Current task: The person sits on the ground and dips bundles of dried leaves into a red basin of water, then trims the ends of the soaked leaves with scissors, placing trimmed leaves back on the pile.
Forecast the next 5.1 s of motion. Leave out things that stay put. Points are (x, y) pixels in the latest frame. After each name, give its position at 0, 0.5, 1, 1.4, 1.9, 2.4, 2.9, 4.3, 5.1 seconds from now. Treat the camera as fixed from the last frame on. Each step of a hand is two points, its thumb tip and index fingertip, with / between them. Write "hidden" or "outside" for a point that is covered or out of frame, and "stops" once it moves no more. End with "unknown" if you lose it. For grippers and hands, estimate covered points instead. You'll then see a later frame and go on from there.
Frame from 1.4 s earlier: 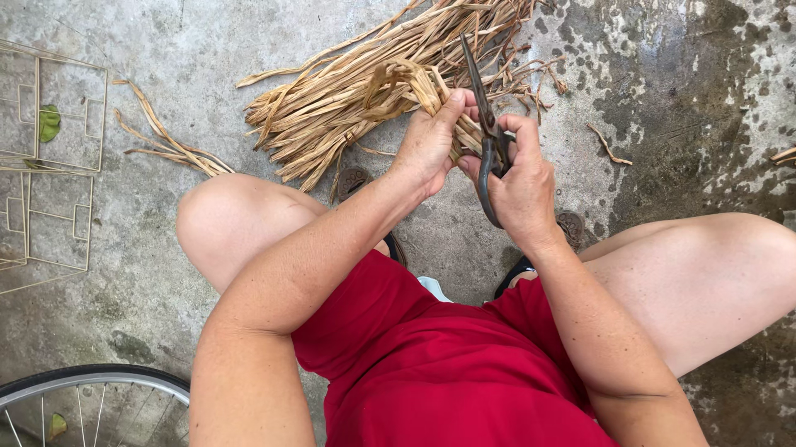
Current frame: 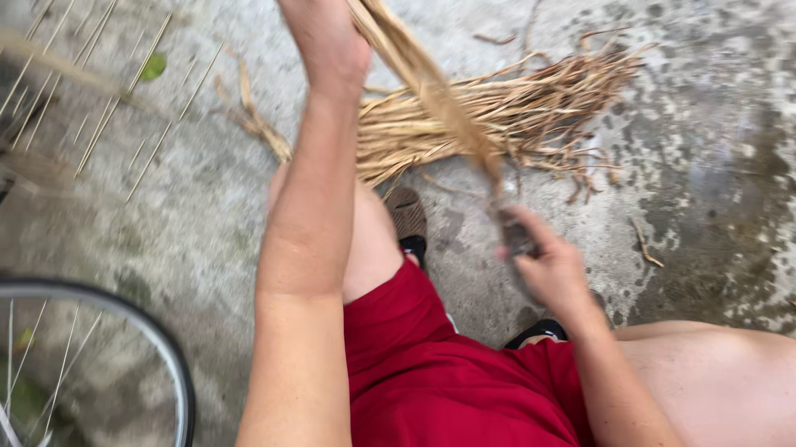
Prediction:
dark metal scissors: (515, 233) (640, 242) (650, 262) (638, 272) (620, 232) (632, 219) (617, 232) (607, 236) (680, 161)
small bundle of dried leaves: hidden (102, 223) (256, 107) (273, 157) (279, 164) (278, 135) stops
small bundle of dried leaves: hidden hidden hidden hidden hidden hidden hidden (451, 74) (660, 61)
right hand: (502, 252)/(507, 215) (621, 188)/(617, 187) (633, 208)/(625, 214) (619, 222)/(616, 229) (595, 222)/(617, 202) (600, 223)/(621, 199) (587, 243)/(612, 219) (577, 250)/(615, 222) (659, 167)/(649, 153)

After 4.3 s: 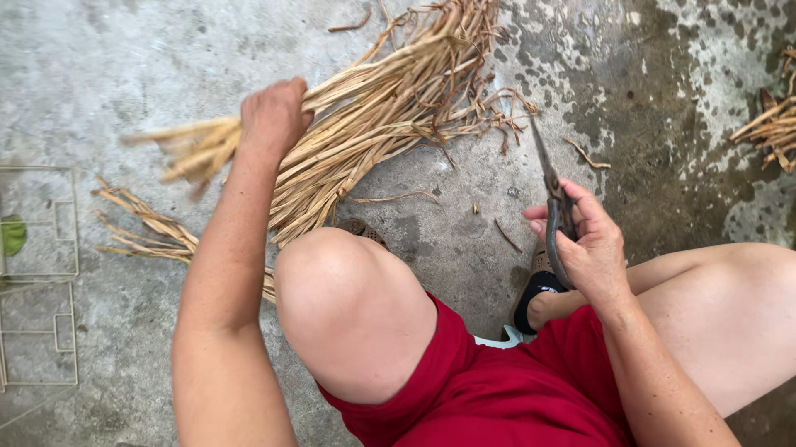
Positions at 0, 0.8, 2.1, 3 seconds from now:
dark metal scissors: (555, 196) (590, 112) (647, 125) (595, 142)
small bundle of dried leaves: (326, 94) (526, 44) (558, 132) (531, 112)
left hand: (311, 114)/(298, 97) (623, 244)/(627, 186) (587, 188)/(561, 108) (571, 155)/(562, 123)
right hand: (535, 222)/(555, 177) (574, 129)/(557, 113) (581, 138)/(642, 110) (543, 187)/(569, 143)

